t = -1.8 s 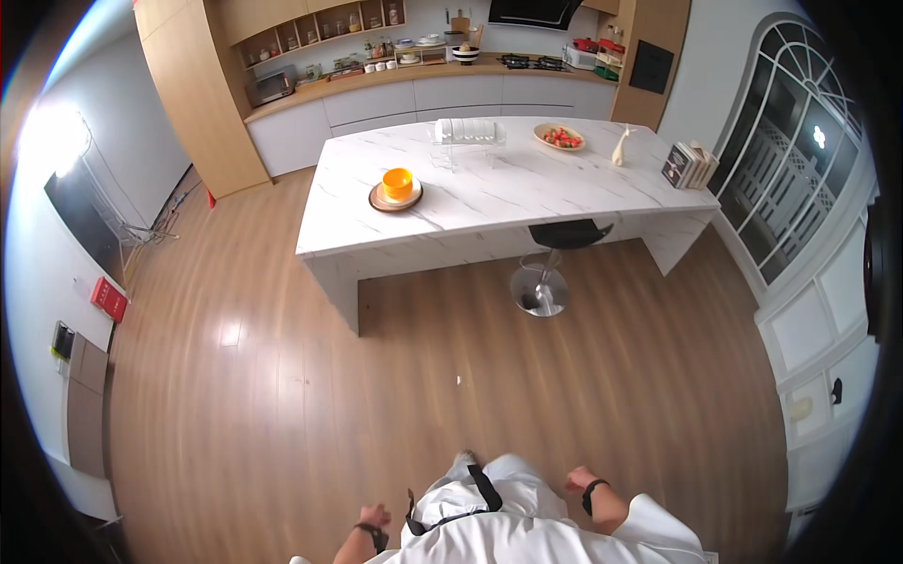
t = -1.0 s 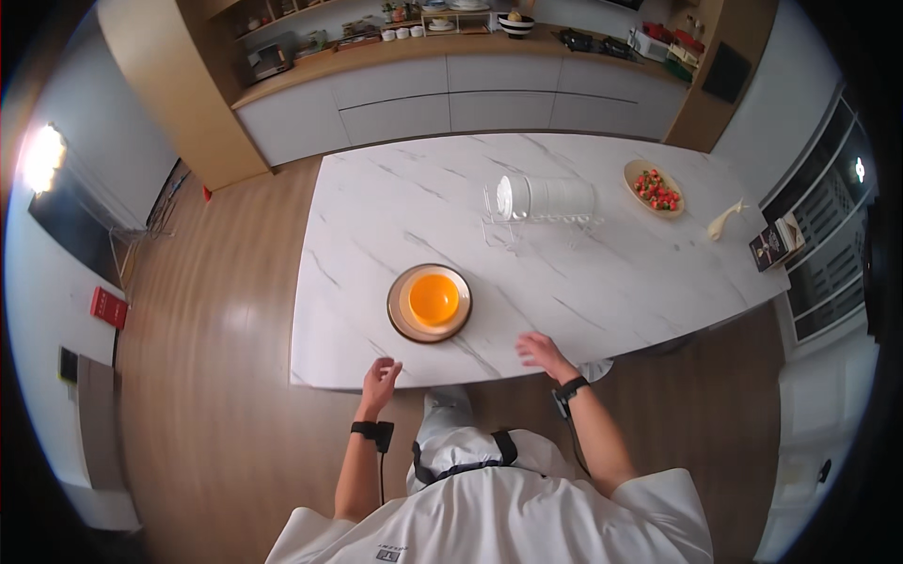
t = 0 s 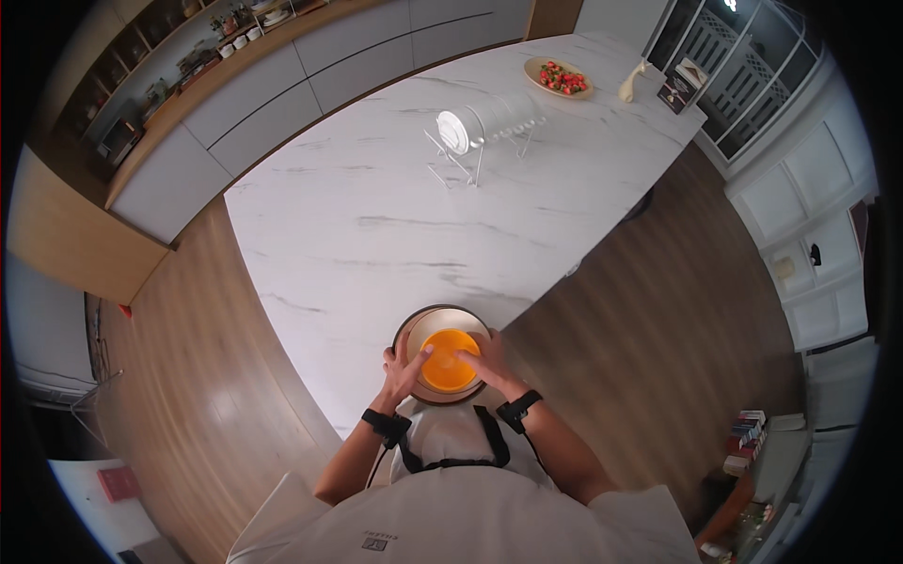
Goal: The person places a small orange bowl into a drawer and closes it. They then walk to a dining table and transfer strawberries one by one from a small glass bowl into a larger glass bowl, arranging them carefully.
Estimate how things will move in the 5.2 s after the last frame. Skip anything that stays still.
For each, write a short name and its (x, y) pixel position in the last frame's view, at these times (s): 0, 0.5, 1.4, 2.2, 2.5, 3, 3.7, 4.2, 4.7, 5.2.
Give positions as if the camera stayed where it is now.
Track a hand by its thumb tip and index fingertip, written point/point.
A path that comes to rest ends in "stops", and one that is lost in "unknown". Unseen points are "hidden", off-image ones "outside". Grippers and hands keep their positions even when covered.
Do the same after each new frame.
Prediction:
stack of orange bowl and brown-rimmed dishes: (446, 357) (348, 460) (184, 380) (163, 187) (206, 118) (267, 45) (310, 9) stops
left hand: (429, 351)/(404, 336) (317, 471)/(305, 450) (155, 383)/(166, 384) (147, 186)/(155, 194) (196, 112)/(201, 122) (258, 42)/(262, 48) (303, 7)/(300, 13) (304, 8)/(297, 15) (295, 17)/(296, 22) (303, 6)/(299, 22)
right hand: (456, 356)/(466, 335) (348, 460)/(367, 410) (181, 374)/(190, 345) (163, 182)/(176, 167) (204, 112)/(220, 100) (269, 38)/(282, 33) (315, 4)/(322, 1) stops

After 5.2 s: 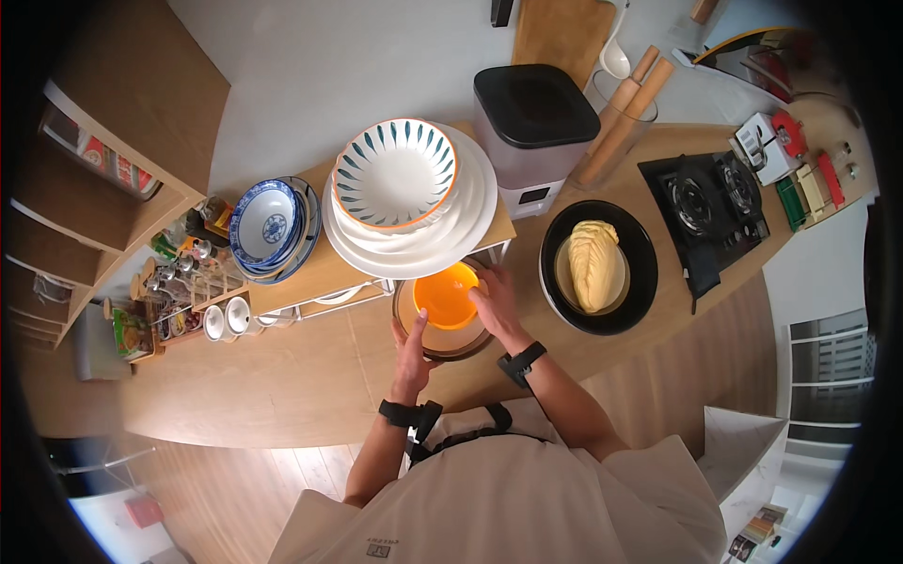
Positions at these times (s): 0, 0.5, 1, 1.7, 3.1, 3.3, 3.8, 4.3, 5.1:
stack of orange bowl and brown-rimmed dishes: (446, 303) (443, 305) (437, 293) (440, 291) (448, 270) (448, 270) (448, 269) (448, 276) (435, 280)
left hand: (421, 315)/(402, 318) (416, 317)/(409, 317) (412, 293)/(418, 292) (423, 284)/(406, 272) (436, 311)/(422, 316) (440, 309)/(424, 311) (425, 276)/(423, 278) (421, 285)/(420, 281) (430, 297)/(420, 292)
right hand: (468, 288)/(476, 278) (468, 286)/(473, 277) (460, 267)/(465, 257) (454, 250)/(458, 233) (471, 288)/(481, 268) (479, 298)/(493, 287) (475, 293)/(483, 288) (476, 291)/(476, 295) (468, 295)/(461, 299)

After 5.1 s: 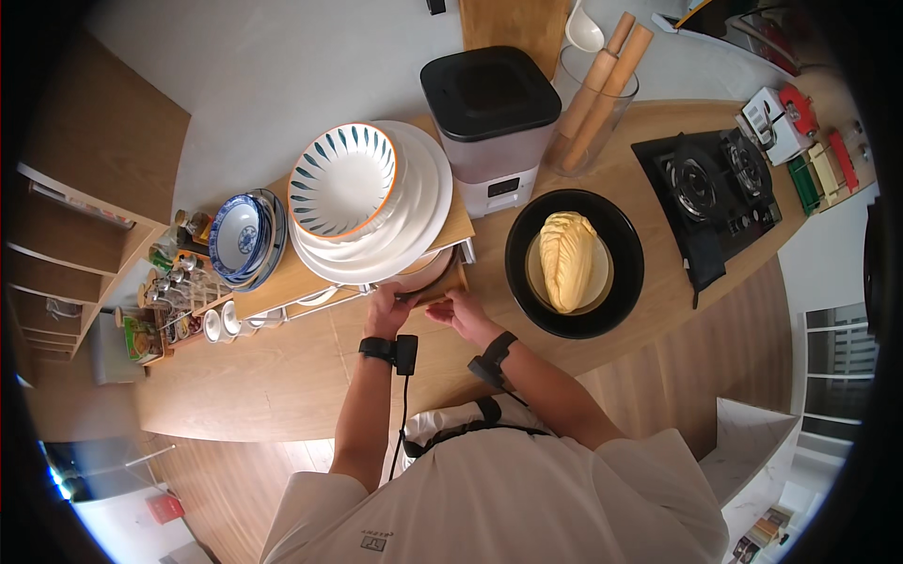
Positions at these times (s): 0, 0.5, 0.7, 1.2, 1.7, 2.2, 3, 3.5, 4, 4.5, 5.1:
stack of orange bowl and brown-rimmed dishes: (422, 276) (429, 277) (426, 278) (427, 274) (421, 269) (405, 262) stops
wooden tray drawer: (439, 286) (450, 286) (446, 285) (454, 272) (448, 267) (424, 263) stops
left hand: (418, 293)/(408, 288) (408, 290)/(413, 278) (406, 288)/(410, 275) (408, 279)/(410, 265) (394, 274)/(402, 267) (388, 277)/(403, 288) (679, 469)/(673, 469) (673, 519)/(672, 511) outside outside/(675, 562) outside
right hand: (452, 292)/(446, 295) (457, 291)/(449, 294) (454, 285)/(445, 288) (448, 275)/(439, 278) (446, 269)/(438, 274) (530, 397)/(518, 404) (536, 541)/(530, 540) outside outside outside outside

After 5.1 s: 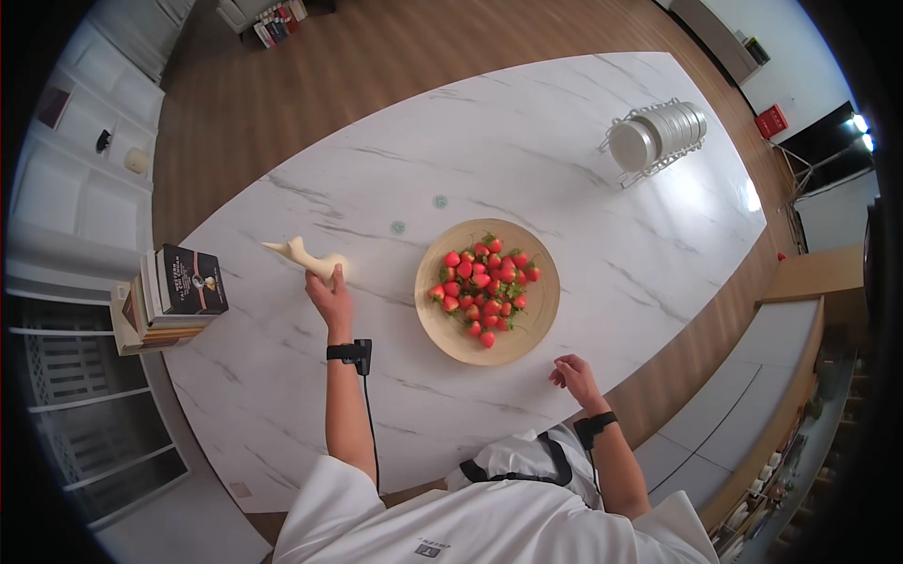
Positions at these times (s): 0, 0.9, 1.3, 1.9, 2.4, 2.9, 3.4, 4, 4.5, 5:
cream animal figurine: (313, 261) (356, 248) (351, 256) (466, 273) hidden hidden hidden hidden hidden hidden
left hand: (337, 266)/(319, 260) (370, 252)/(354, 248) (365, 263)/(329, 257) (584, 279)/(573, 265) (712, 235)/(707, 231) (764, 274)/(760, 270) (756, 227)/(750, 223) (744, 157)/(740, 158) (722, 200)/(718, 204) (667, 71)/(668, 74)
right hand: (559, 362)/(555, 365) (601, 391)/(595, 391) (628, 397)/(622, 398) (697, 367)/(693, 366) (677, 431)/(672, 432) (677, 434)/(674, 433) (756, 340)/(753, 340) (775, 280)/(774, 282) (758, 151)/(757, 154) (731, 117)/(730, 119)

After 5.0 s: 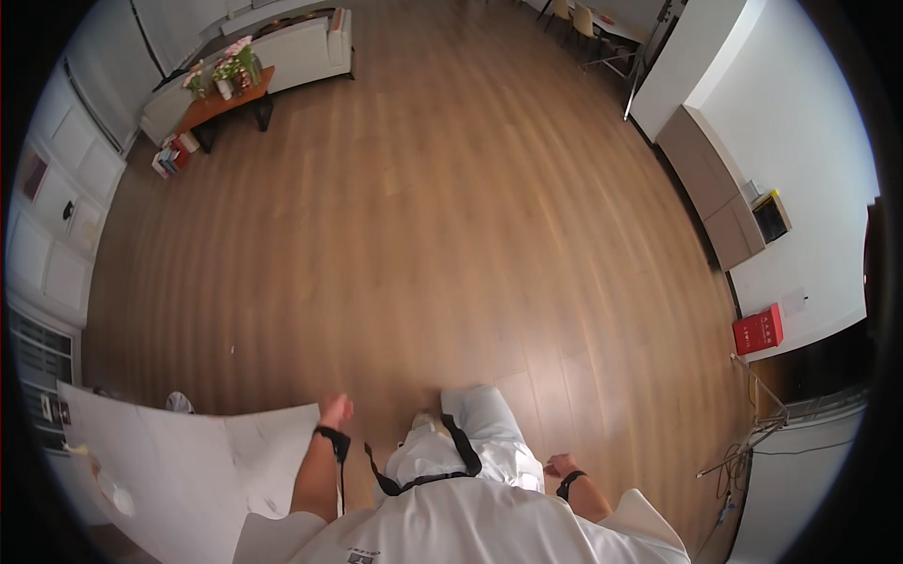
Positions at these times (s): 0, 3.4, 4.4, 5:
left hand: (344, 398)/(347, 402) (517, 4)/(517, 3) outside outside
right hand: (548, 458)/(544, 462) (574, 34)/(574, 35) (587, 17)/(585, 18) (599, 18)/(603, 19)

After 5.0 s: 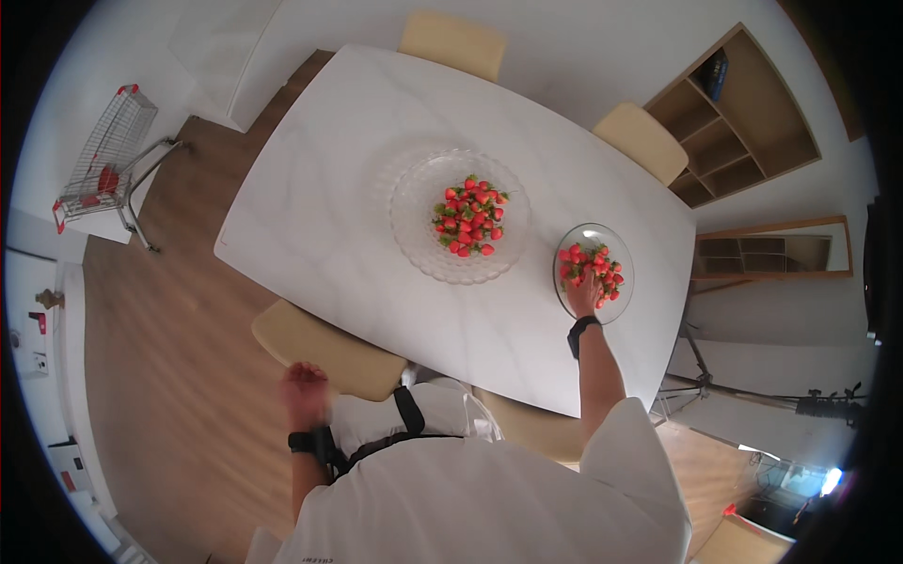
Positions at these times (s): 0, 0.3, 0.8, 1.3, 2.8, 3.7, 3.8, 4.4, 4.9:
left hand: (295, 366)/(299, 366) (318, 358)/(321, 361) (320, 374)/(298, 375) stops
right hand: (573, 281)/(586, 270) (564, 274)/(585, 264) (569, 273)/(592, 270) (576, 252)/(583, 250) (571, 275)/(579, 260) (522, 229)/(532, 219) (540, 233)/(551, 222) (578, 285)/(590, 267) (574, 277)/(582, 268)

